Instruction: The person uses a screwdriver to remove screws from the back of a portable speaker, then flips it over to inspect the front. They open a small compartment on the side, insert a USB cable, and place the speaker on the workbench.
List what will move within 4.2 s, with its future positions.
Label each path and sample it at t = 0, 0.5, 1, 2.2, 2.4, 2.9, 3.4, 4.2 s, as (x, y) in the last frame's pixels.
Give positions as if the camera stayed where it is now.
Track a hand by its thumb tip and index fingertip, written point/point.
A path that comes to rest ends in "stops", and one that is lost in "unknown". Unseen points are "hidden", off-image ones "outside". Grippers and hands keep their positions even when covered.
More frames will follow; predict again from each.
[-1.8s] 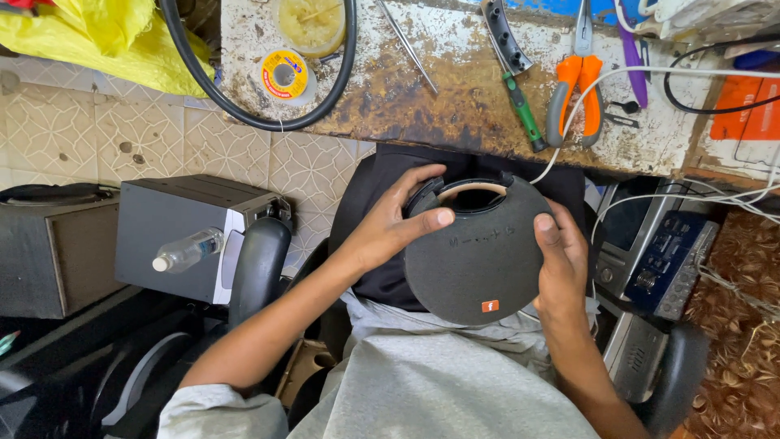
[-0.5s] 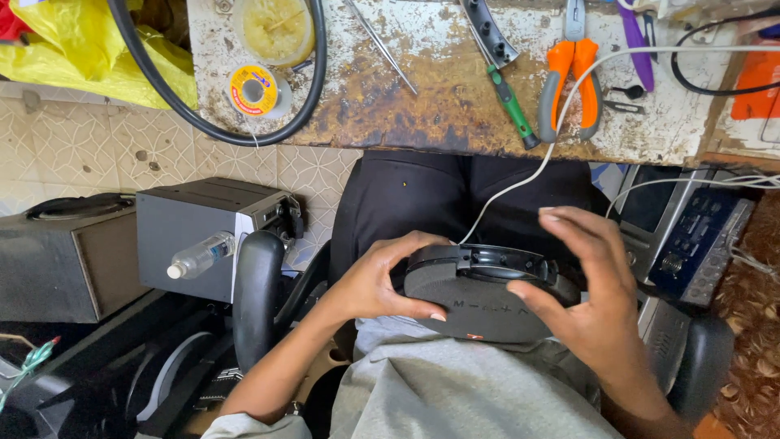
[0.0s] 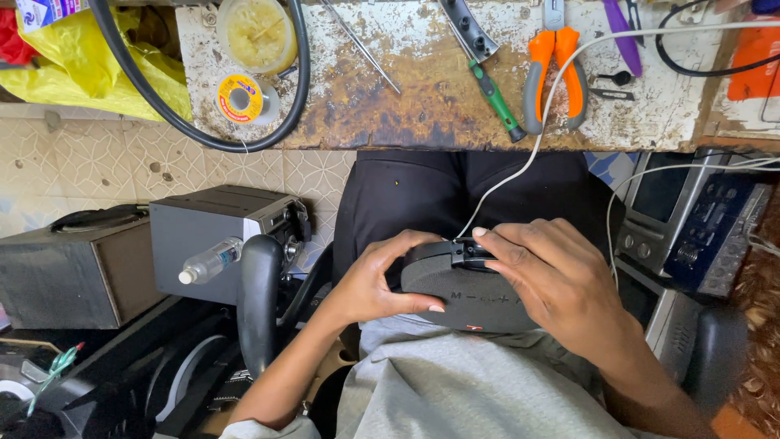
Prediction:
round black portable speaker: (478, 288) (473, 289) (471, 292) (493, 270) (493, 270) (483, 269) (470, 256) (478, 253)
left hand: (442, 311)/(441, 244) (436, 271)/(451, 235) (455, 286)/(426, 271) (480, 258)/(480, 226) (477, 255)/(477, 225) (467, 244)/(462, 217) (454, 222)/(443, 192) (448, 228)/(423, 231)
right hand: (491, 262)/(481, 236) (487, 270)/(468, 242) (485, 273)/(484, 262) (513, 263)/(525, 213) (525, 259)/(526, 220) (523, 249)/(517, 217) (509, 225)/(514, 208) (526, 217)/(523, 211)

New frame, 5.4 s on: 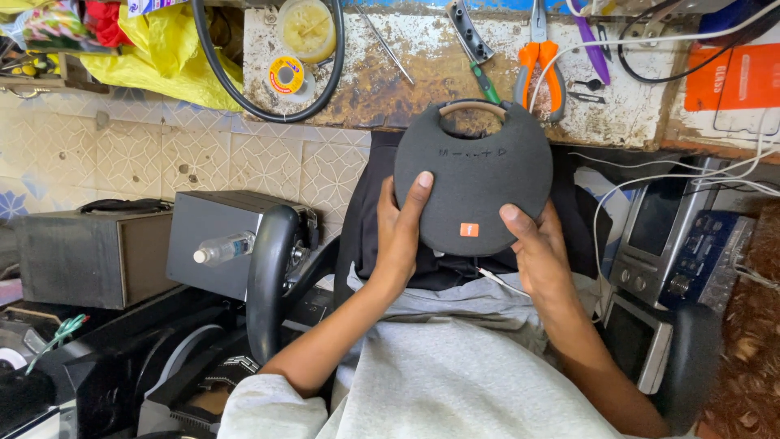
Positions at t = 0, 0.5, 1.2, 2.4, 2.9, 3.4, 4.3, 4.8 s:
round black portable speaker: (473, 179) (466, 268) (451, 272) (472, 252) (492, 231) (508, 210) (482, 201) (475, 225)
left hand: (435, 173)/(424, 174) (402, 237)/(430, 250) (405, 232)/(434, 273) (499, 287)/(472, 206) (480, 295)/(449, 197) (507, 264)/(464, 170) (458, 170)/(442, 156) (460, 199)/(444, 176)
right hand: (508, 208)/(519, 175) (477, 367)/(503, 278) (499, 272)/(466, 229) (502, 226)/(475, 206) (583, 197)/(543, 187) (597, 179)/(566, 164) (569, 173)/(550, 161) (563, 236)/(553, 191)

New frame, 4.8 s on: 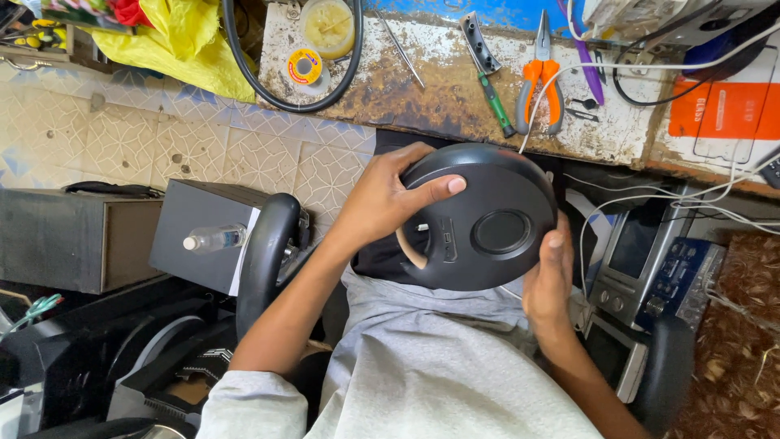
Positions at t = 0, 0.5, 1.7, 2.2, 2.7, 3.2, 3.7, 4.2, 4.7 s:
round black portable speaker: (477, 217) (455, 269) (476, 282) (482, 275) (474, 278) (470, 277) (480, 294) (470, 291) (479, 282)
left hand: (467, 187)/(452, 168) (482, 260)/(477, 205) (466, 286)/(472, 259) (474, 284)/(470, 257) (472, 284)/(468, 258) (466, 289)/(466, 262) (480, 298)/(480, 274) (457, 295)/(466, 276) (452, 277)/(468, 260)
right hand: (558, 233)/(549, 193) (512, 265)/(499, 219) (475, 285)/(483, 249) (498, 265)/(481, 249) (485, 265)/(477, 250) (483, 270)/(475, 251) (486, 300)/(505, 294) (480, 281)/(502, 294) (475, 281)/(480, 273)

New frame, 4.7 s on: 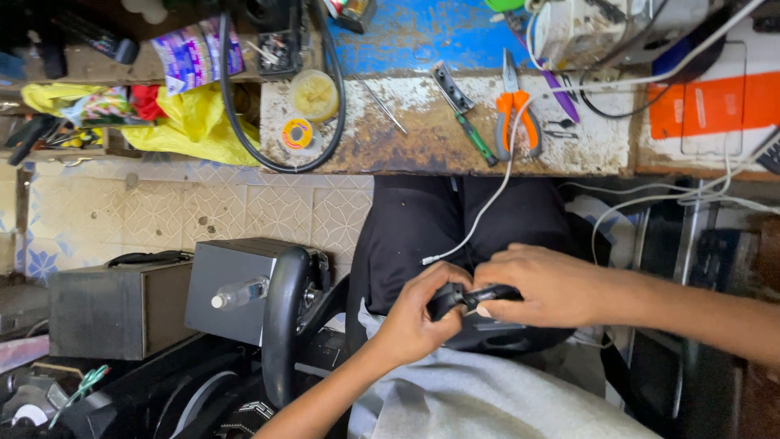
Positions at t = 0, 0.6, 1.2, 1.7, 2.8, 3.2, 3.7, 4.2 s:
round black portable speaker: (485, 312) (524, 311) (488, 306) (478, 295) (479, 294) (485, 299) (478, 310) (475, 314)
left hand: (457, 311)/(469, 292) (505, 331)/(496, 299) (495, 326)/(485, 293) (476, 293)/(474, 280) (486, 297)/(473, 275) (490, 309)/(479, 284) (491, 318)/(487, 300) (489, 316)/(483, 299)
right hand: (482, 312)/(487, 303) (534, 318)/(528, 289) (507, 312)/(500, 307) (493, 297)/(501, 302) (490, 295)/(500, 296) (495, 305)/(502, 297) (484, 325)/(506, 332) (484, 319)/(508, 342)

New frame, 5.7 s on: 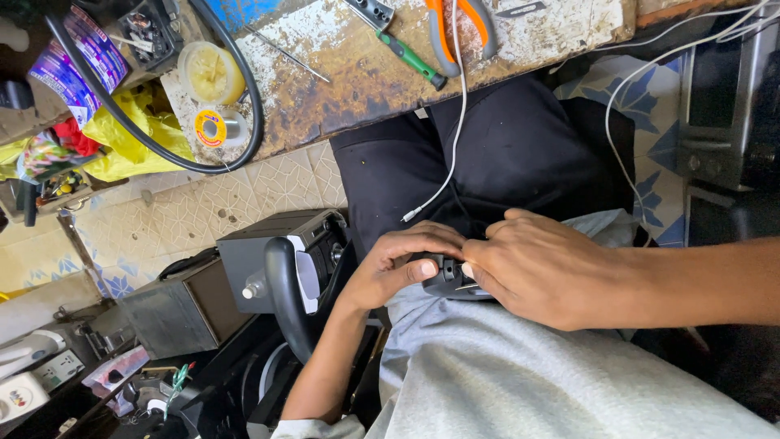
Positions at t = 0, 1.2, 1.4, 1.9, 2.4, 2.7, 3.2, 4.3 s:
round black portable speaker: (453, 274) (454, 297) (455, 304) (458, 312) (457, 298) (457, 293) (463, 288) (457, 279)
left hand: (435, 265)/(461, 258) (423, 303)/(458, 291) (420, 316)/(454, 302) (423, 320)/(462, 296) (426, 307)/(456, 291) (427, 298)/(454, 283) (433, 285)/(462, 276) (426, 272)/(444, 259)
right hand: (468, 268)/(491, 281) (478, 296)/(490, 292) (478, 299)/(495, 297) (475, 307)/(500, 310) (473, 301)/(502, 310) (476, 297)/(503, 306) (480, 300)/(503, 310) (473, 276)/(496, 290)

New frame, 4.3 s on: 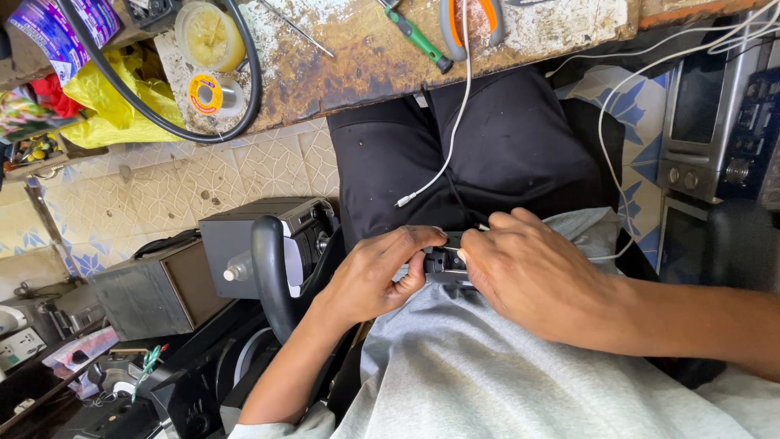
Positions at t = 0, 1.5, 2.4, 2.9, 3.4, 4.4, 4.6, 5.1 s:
round black portable speaker: (451, 261) (467, 254) (487, 258) (481, 251) (474, 251) stops
left hand: (422, 252)/(440, 240) (467, 266)/(457, 231) (446, 279)/(440, 251) (456, 267)/(442, 239) (454, 261)/(440, 235) (446, 249)/(440, 217) (447, 249)/(444, 220) (458, 254)/(453, 236)
right hand: (467, 260)/(488, 275) (482, 243)/(502, 258) (483, 280)/(488, 231) (485, 253)/(482, 217) (495, 250)/(483, 218) (483, 239)/(484, 213) (486, 241)/(485, 213) (491, 243)/(490, 209)

